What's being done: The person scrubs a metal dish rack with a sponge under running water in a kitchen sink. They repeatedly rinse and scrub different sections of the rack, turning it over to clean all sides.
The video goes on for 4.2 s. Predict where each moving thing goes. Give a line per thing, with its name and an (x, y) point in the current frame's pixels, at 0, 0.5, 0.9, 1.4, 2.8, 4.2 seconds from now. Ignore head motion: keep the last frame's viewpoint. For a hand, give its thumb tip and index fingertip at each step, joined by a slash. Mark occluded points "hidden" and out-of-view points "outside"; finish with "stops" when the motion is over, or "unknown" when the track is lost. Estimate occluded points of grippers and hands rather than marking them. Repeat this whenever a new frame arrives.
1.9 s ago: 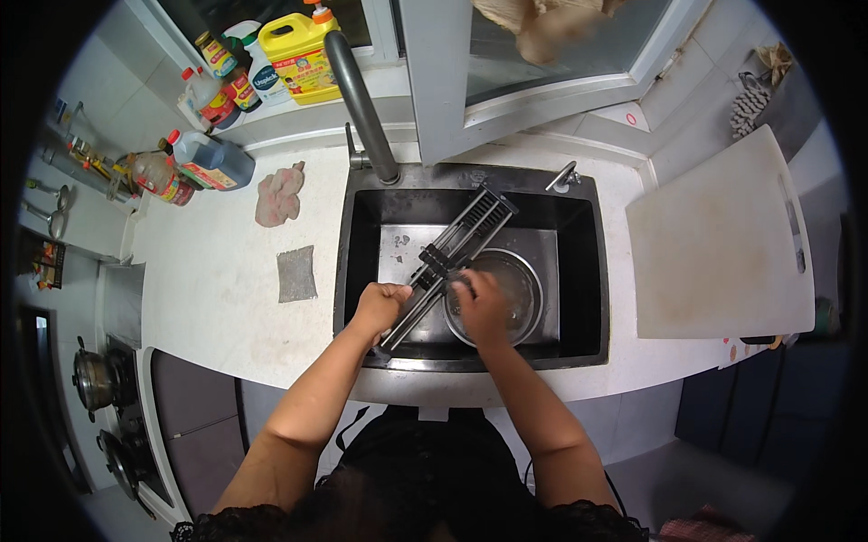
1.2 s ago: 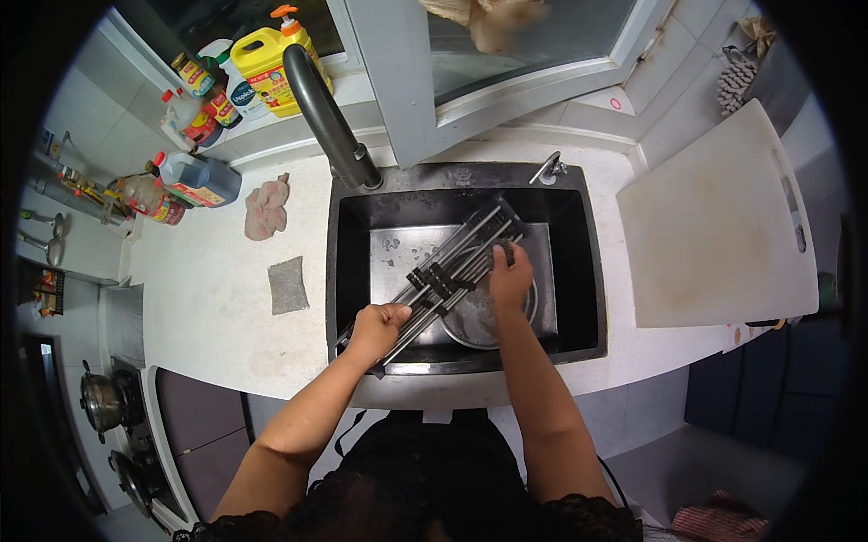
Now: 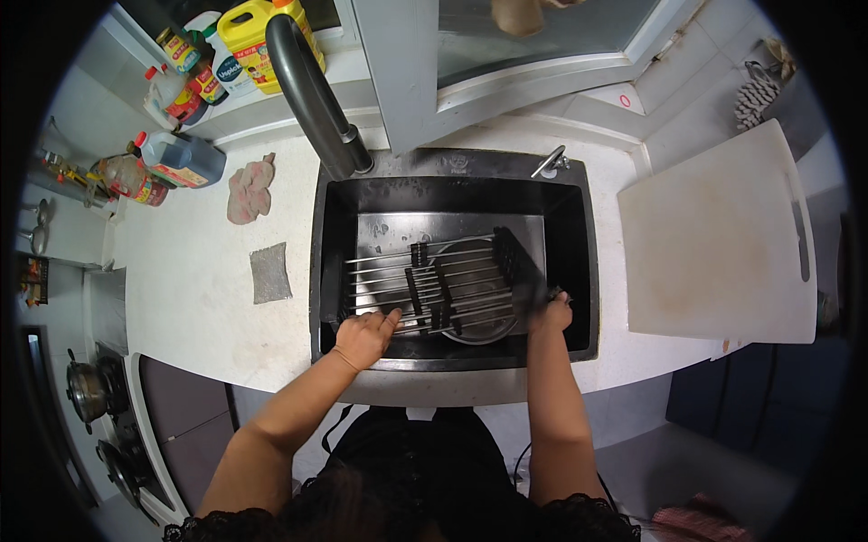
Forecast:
metal dish rack with black ends: (434, 289) (407, 289) (410, 294) (413, 297) (413, 299) (420, 296)
steel wool scrubber: (555, 294) (498, 260) (451, 296) (440, 307) (443, 315) (477, 281)
left hand: (398, 325)/(398, 312) (364, 340)/(378, 319) (377, 351)/(389, 331) (385, 352)/(392, 336) (390, 346)/(382, 342) (393, 346)/(387, 338)
right hand: (556, 284)/(553, 283) (492, 266)/(496, 256) (448, 304)/(445, 293) (442, 313)/(436, 306) (446, 321)/(440, 319) (467, 288)/(466, 284)

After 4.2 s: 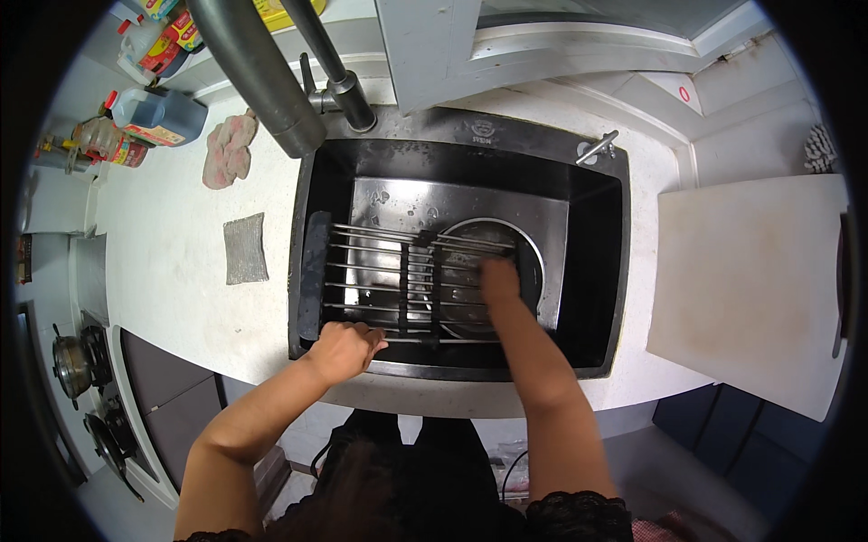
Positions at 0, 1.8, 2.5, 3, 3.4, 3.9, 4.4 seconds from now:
metal dish rack with black ends: (422, 286) (422, 288) (418, 290) (412, 290) (412, 294) (406, 290) (402, 290)
steel wool scrubber: (488, 267) (473, 240) (471, 277) (518, 246) (508, 255) (501, 234) (495, 246)
left hand: (385, 344)/(379, 333) (339, 239)/(339, 222) (335, 245)/(335, 232) (319, 256)/(324, 237) (320, 258)/(324, 240) (312, 261)/(316, 242) (305, 260)/(310, 243)
right hand: (476, 274)/(475, 269) (472, 243)/(475, 235) (479, 281)/(473, 275) (520, 257)/(516, 241) (510, 265)/(503, 254) (501, 240)/(497, 231) (499, 253)/(492, 244)

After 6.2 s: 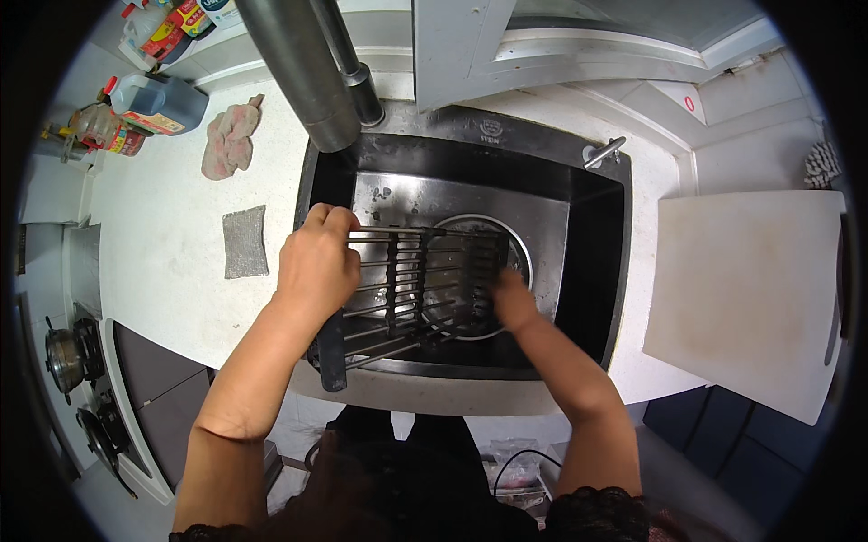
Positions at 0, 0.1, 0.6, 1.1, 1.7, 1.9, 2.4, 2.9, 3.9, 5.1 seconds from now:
metal dish rack with black ends: (408, 287) (407, 289) (403, 287) (400, 286) (405, 287) (402, 289) (394, 290) (390, 285) (529, 249) (398, 264)
steel wool scrubber: (498, 282) (495, 313) (470, 272) (469, 257) (467, 254) (445, 255) (410, 284) (460, 270) (672, 324) (531, 270)
left hand: (338, 248)/(350, 228) (336, 252)/(348, 232) (328, 277)/(339, 256) (323, 278)/(330, 256) (329, 274)/(336, 254) (320, 268)/(324, 246) (310, 263)/(304, 231) (302, 265)/(294, 235) (387, 298)/(366, 244) (299, 322)/(284, 247)
right hand: (497, 292)/(495, 287) (495, 319)/(493, 317) (472, 287)/(471, 280) (470, 280)/(468, 272) (465, 256)/(468, 250) (444, 256)/(447, 250) (409, 285)/(409, 272) (459, 276)/(461, 265) (648, 301)/(678, 292) (521, 269)/(535, 260)

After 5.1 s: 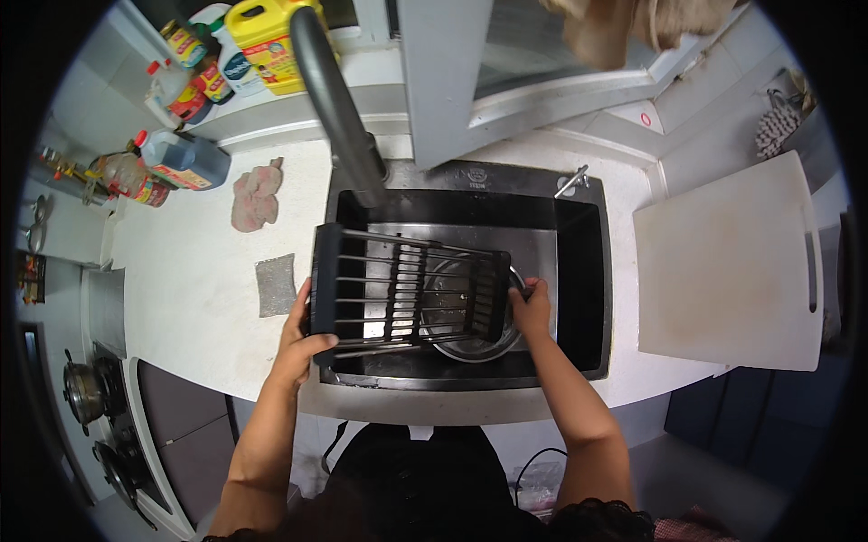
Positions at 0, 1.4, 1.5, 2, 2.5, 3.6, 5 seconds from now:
metal dish rack with black ends: (410, 293) (392, 299) stops
steel wool scrubber: (523, 291) (479, 264) (479, 279) (477, 317) (474, 356) hidden (384, 271)
left hand: (331, 343)/(314, 285) (312, 344)/(306, 303) (310, 345)/(304, 304) (309, 339)/(301, 300) (314, 337)/(308, 297) (326, 340)/(315, 300) (331, 340)/(319, 301)
right hand: (514, 291)/(526, 282) (483, 278)/(476, 264) (481, 297)/(473, 284) (489, 312)/(486, 308) (478, 350)/(469, 345) (450, 294)/(448, 284) (392, 282)/(383, 267)

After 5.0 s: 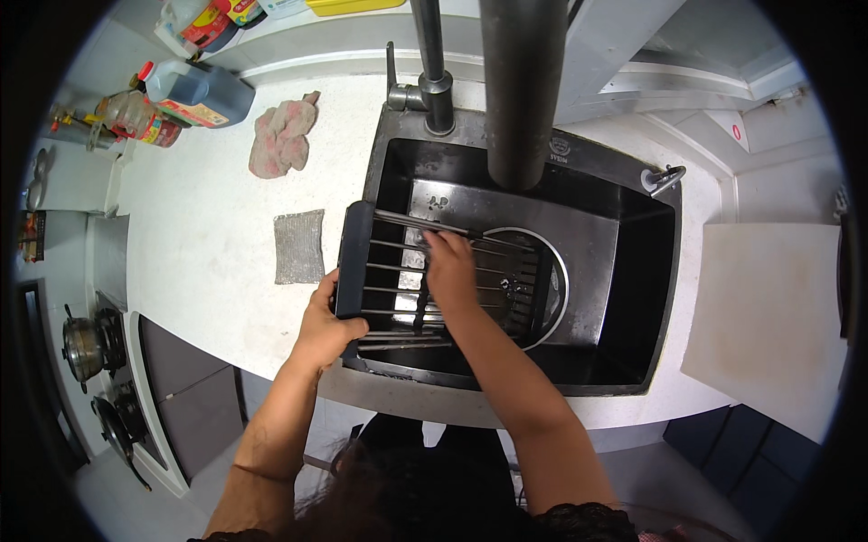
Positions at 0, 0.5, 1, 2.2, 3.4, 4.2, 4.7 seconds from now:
steel wool scrubber: (433, 241) (439, 265) (448, 271) (453, 242) (451, 240) (459, 246) (451, 252)
right hand: (440, 255)/(432, 236) (440, 267)/(438, 251) (441, 271)/(442, 258) (433, 239)/(456, 244) (437, 235)/(448, 237) (443, 241)/(451, 242) (437, 255)/(445, 251)

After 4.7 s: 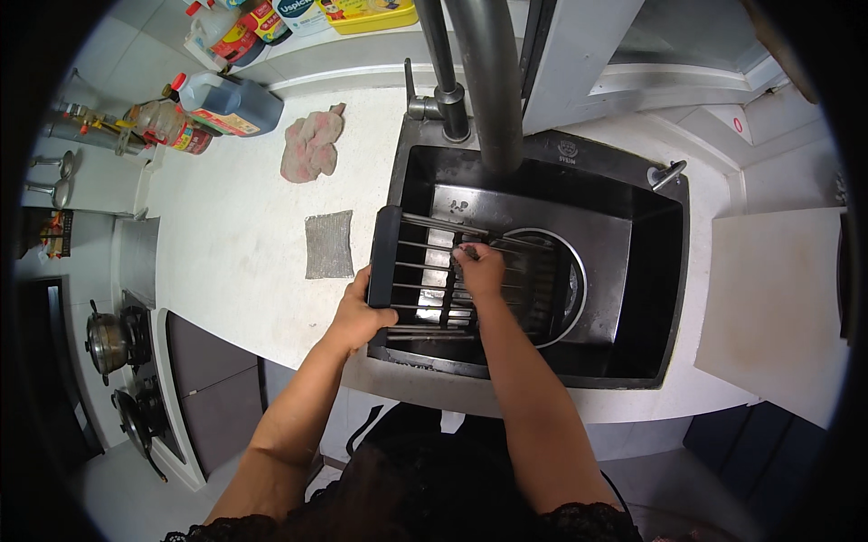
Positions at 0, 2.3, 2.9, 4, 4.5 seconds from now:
steel wool scrubber: (469, 252) (480, 265) (463, 268) (486, 298) (495, 277)
right hand: (457, 255)/(464, 251) (470, 263)/(481, 263) (455, 271)/(470, 265) (479, 299)/(488, 292) (486, 287)/(494, 280)

